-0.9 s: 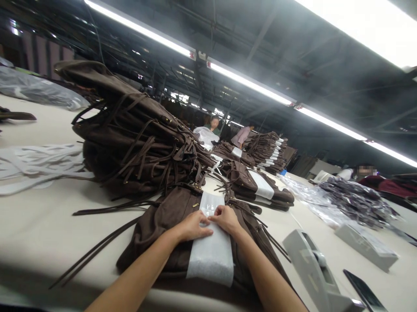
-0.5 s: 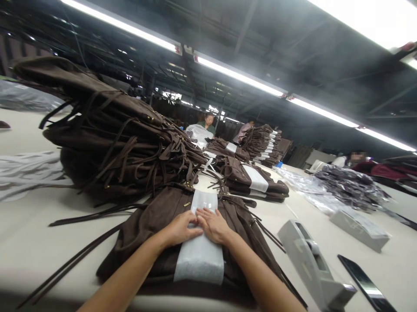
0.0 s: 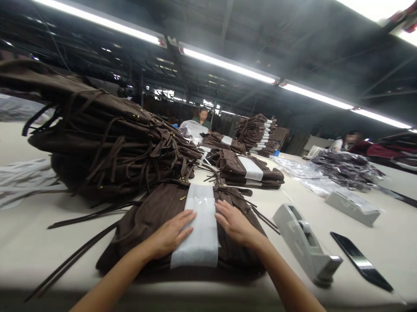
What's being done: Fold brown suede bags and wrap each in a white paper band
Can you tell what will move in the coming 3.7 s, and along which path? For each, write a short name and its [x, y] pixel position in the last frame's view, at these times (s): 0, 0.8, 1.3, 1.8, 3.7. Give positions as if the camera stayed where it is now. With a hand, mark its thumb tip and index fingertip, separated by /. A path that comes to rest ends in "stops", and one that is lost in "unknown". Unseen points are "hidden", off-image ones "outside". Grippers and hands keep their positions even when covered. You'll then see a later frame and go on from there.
brown suede bag with white paper band: [194, 228] [194, 228] [196, 228] [197, 224] [210, 191]
left hand: [192, 228]/[197, 215] [184, 264]/[194, 236] [183, 272]/[197, 242] [197, 264]/[207, 240] unknown
right hand: [214, 218]/[212, 208] [248, 250]/[249, 233] [259, 239]/[264, 230] [242, 223]/[243, 221] [256, 161]/[258, 156]

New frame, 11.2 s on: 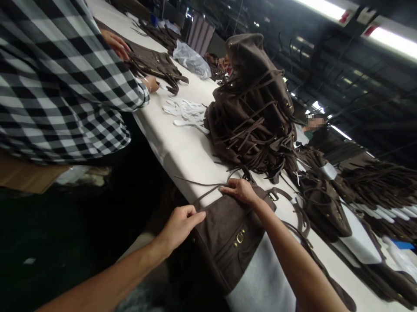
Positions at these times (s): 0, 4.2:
brown suede bag with white paper band: [261, 264] outside
right hand: [221, 188]/[230, 192] outside

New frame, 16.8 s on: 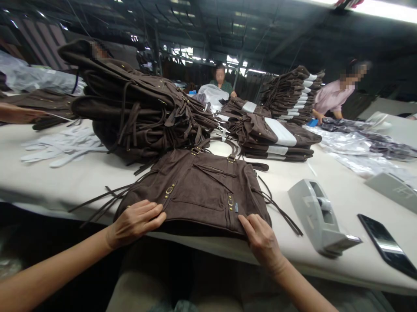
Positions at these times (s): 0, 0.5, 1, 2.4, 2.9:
brown suede bag with gold buckles: [199, 192] [193, 185] [203, 184] stops
right hand: [246, 227]/[238, 217] [256, 221]/[244, 209] [255, 225]/[240, 212] [261, 224]/[248, 208] [274, 221]/[257, 204]

